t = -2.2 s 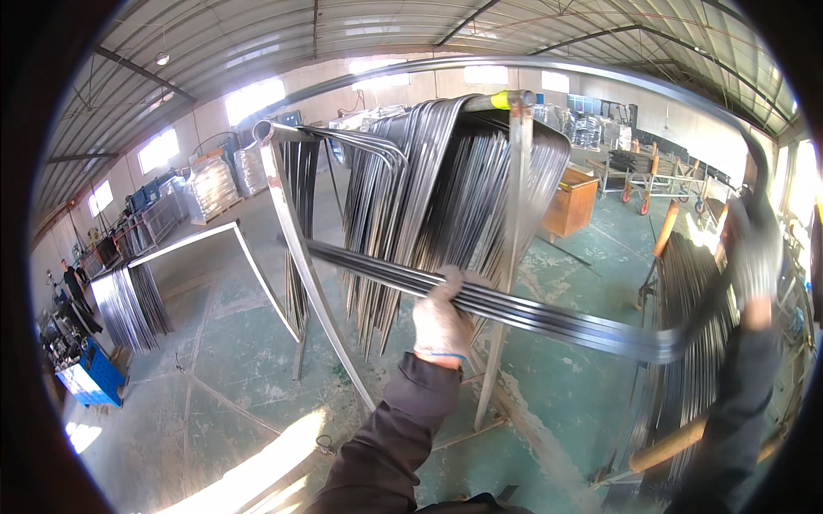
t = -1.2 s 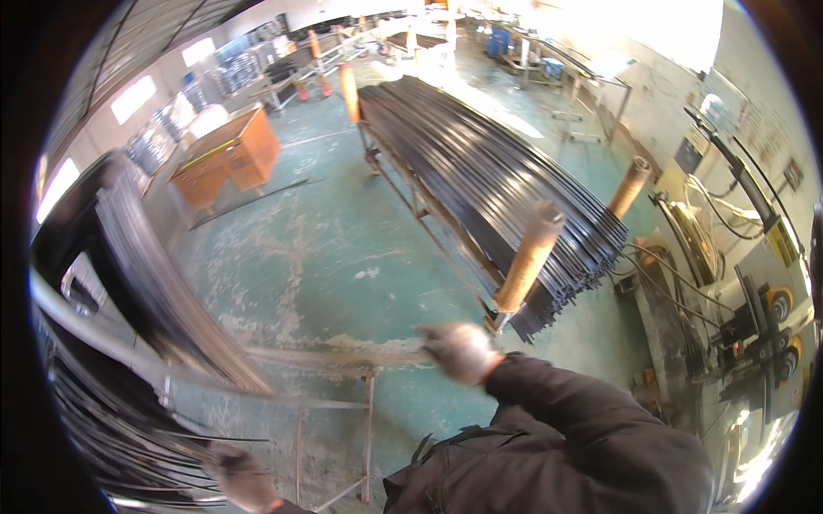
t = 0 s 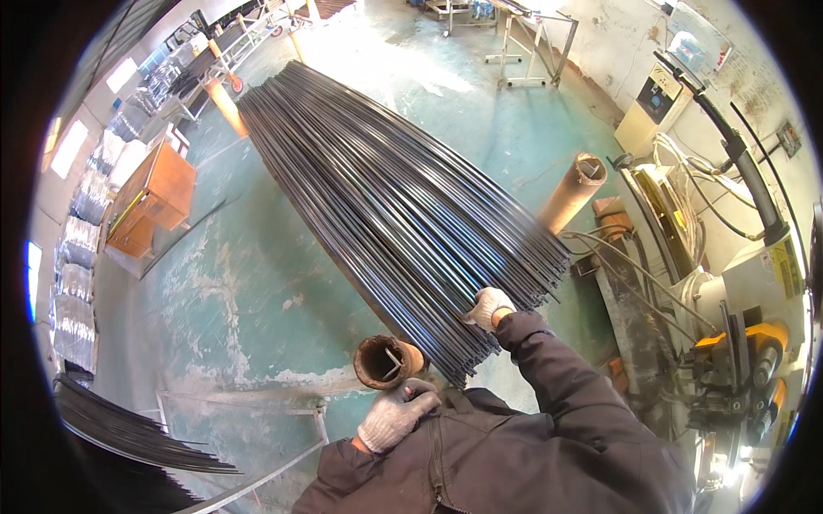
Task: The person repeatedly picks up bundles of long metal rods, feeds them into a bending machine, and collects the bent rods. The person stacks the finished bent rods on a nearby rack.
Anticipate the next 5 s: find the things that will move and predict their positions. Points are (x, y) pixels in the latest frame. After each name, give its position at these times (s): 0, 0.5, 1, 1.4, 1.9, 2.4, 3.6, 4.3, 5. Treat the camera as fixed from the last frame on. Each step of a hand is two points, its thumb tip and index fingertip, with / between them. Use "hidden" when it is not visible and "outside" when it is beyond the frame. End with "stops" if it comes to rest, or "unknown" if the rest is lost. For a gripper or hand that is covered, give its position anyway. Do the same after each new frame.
bundle of long metal rods: (392, 216) (396, 228) (424, 326) (520, 378) (662, 387) (716, 371) (714, 403) (708, 425) (773, 318)
left hand: (432, 407)/(436, 402) (457, 385)/(459, 386) (454, 330)/(464, 339) (555, 298)/(561, 296) (729, 286)/(723, 278) (701, 211)/(701, 220) (718, 241)/(719, 252) (728, 270)/(727, 279) (640, 114)/(642, 121)
right hand: (464, 320)/(477, 310) (489, 336)/(504, 336) outside (624, 511)/outside (691, 469)/(692, 465) (737, 429)/(736, 425) (732, 424)/(727, 416) (684, 429)/(678, 429) (620, 422)/(618, 424)

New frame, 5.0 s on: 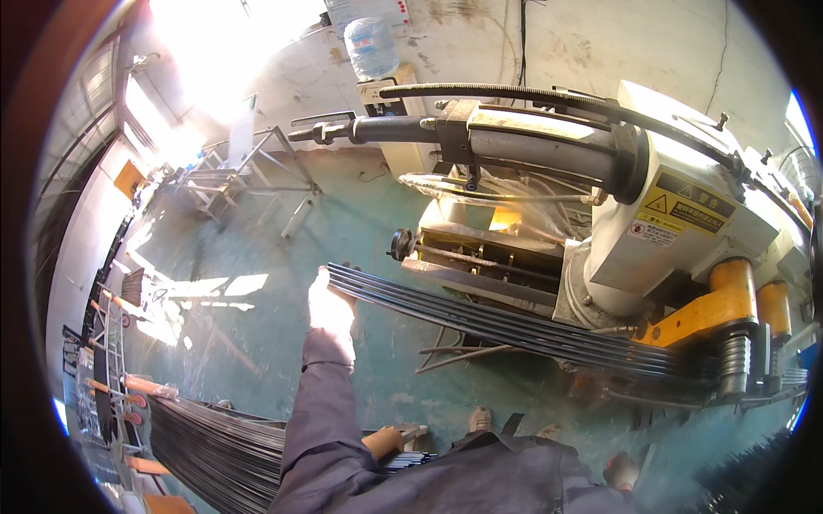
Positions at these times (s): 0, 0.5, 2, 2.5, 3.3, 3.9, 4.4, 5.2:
bundle of long metal rods: (701, 373) (713, 367) (716, 372) (711, 354) (736, 366) (724, 361) stops
left hand: (323, 267)/(336, 263) (309, 267)/(329, 263) (483, 338)/(497, 333) (498, 293)/(493, 282) (744, 148)/(715, 105) unknown
right hand: (613, 457)/(613, 458) (622, 447)/(615, 452) (711, 412)/(707, 406) (741, 369)/(734, 360) (747, 350)/(745, 343) (743, 348)/(737, 337) (743, 347)/(737, 335) (749, 342)/(743, 333)

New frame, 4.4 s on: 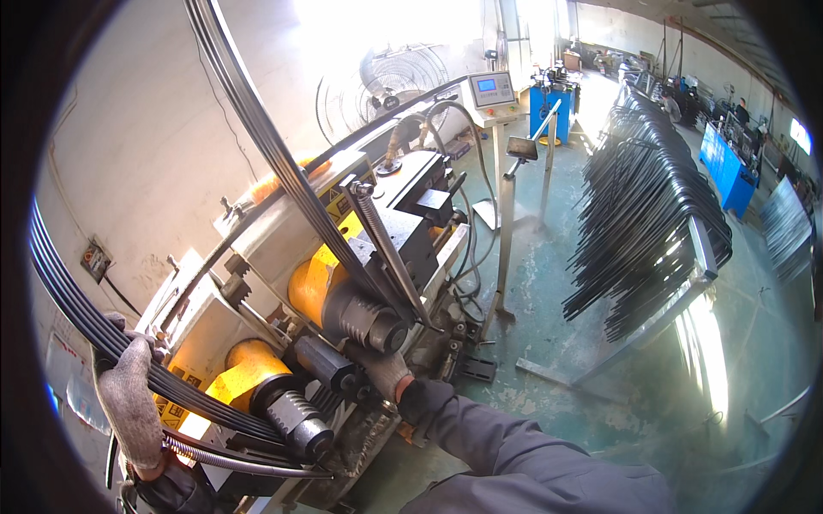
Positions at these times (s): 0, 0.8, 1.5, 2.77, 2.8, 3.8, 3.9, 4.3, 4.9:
bundle of long metal rods: (329, 398) (325, 398) (334, 401) (355, 412) (357, 425) hidden hidden hidden hidden
left hand: (132, 343)/(127, 330) (123, 331)/(138, 334) (133, 366)/(123, 345) (161, 452)/(144, 420) (171, 473)/(148, 445) unknown
right hand: (348, 350)/(345, 342) (341, 344)/(344, 335) (354, 360)/(354, 350) (387, 365)/(380, 357) (390, 363)/(384, 357) unknown

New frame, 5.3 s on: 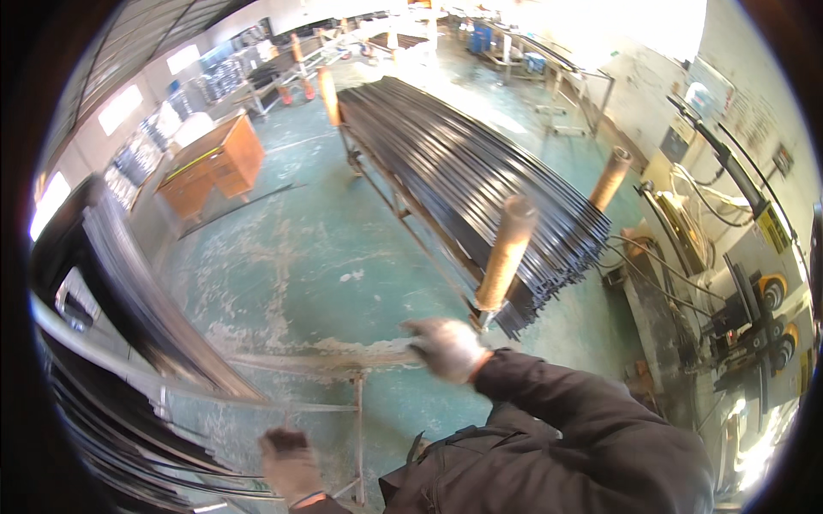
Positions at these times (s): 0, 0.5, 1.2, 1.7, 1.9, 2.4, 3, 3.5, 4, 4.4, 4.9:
bundle of long metal rods: hidden hidden hidden (504, 176) (504, 176) (502, 172) (533, 209) (594, 267) (715, 283) (739, 283) (752, 314)
left hand: (258, 443)/(267, 434) (491, 194)/(488, 193) (510, 201)/(509, 199) (516, 203)/(514, 198) (518, 201)/(517, 196) (573, 227)/(576, 217) (556, 235)/(556, 242) (598, 242)/(598, 241) (703, 196)/(701, 199) (691, 154)/(691, 156) (700, 185)/(700, 190)
right hand: (415, 348)/(406, 325) (565, 245)/(584, 220) (556, 248)/(567, 243) (557, 253)/(568, 250) (562, 251)/(568, 251) (561, 245)/(569, 247) (628, 322)/(637, 336) (658, 408)/(659, 409) (723, 391)/(725, 384) (750, 380)/(747, 380) (761, 361)/(760, 359)

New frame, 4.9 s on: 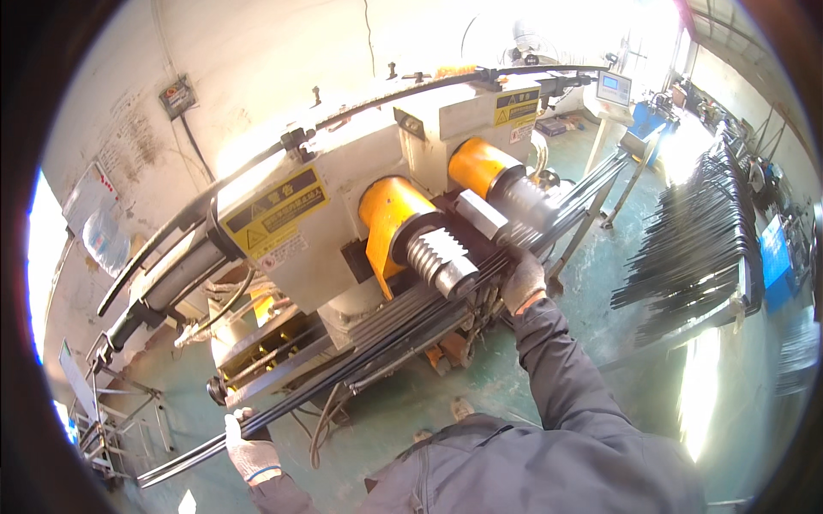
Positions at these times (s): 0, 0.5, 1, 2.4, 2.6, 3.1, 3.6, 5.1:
bundle of long metal rods: (457, 298) (477, 274) (477, 278) (486, 280) (493, 268) (436, 292) (417, 304) (481, 289)
left hand: (224, 413)/(234, 415) (234, 403)/(241, 390) (240, 405)/(255, 400) (249, 391)/(256, 379) (270, 386)/(278, 372) (215, 421)/(222, 412) (169, 450)/(174, 440) (293, 410)/(305, 395)
right hand: (510, 242)/(502, 240) (494, 268)/(492, 260) (494, 274)/(493, 271) (513, 257)/(502, 265) (525, 280)/(519, 283) (508, 334)/(511, 343) (521, 388)/(522, 396) (511, 356)/(523, 360)

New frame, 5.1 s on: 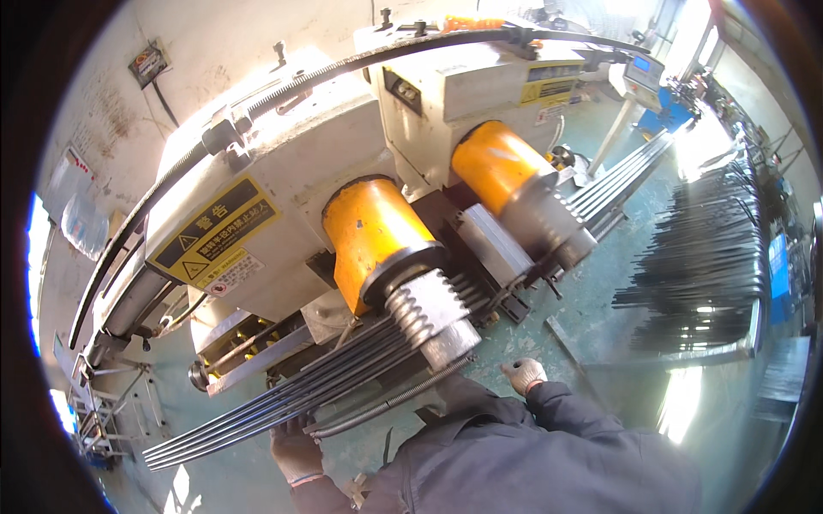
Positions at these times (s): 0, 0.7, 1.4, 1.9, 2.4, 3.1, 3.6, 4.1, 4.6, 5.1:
bundle of long metal rods: (478, 293) (476, 290) (488, 301) (496, 313) (499, 309) (494, 307) (489, 302) (487, 311) (499, 308) (497, 300)
left hand: (269, 424)/(280, 407) (213, 448)/(225, 419) (76, 360)/(72, 326) (195, 80)/(180, 48) (271, 44)/(240, 18) (284, 37)/(239, 12) (266, 66)/(235, 35) (211, 196)/(232, 140) (220, 176)/(207, 100) (217, 172)/(209, 100)
right hand: (503, 366)/(515, 369) (534, 268)/(519, 257) (508, 235)/(500, 227) (495, 242)/(490, 235) (497, 250)/(487, 241) (494, 245)/(486, 241) (489, 244)/(481, 240) (482, 253)/(482, 245) (488, 253)/(481, 247) (481, 262)/(476, 250)

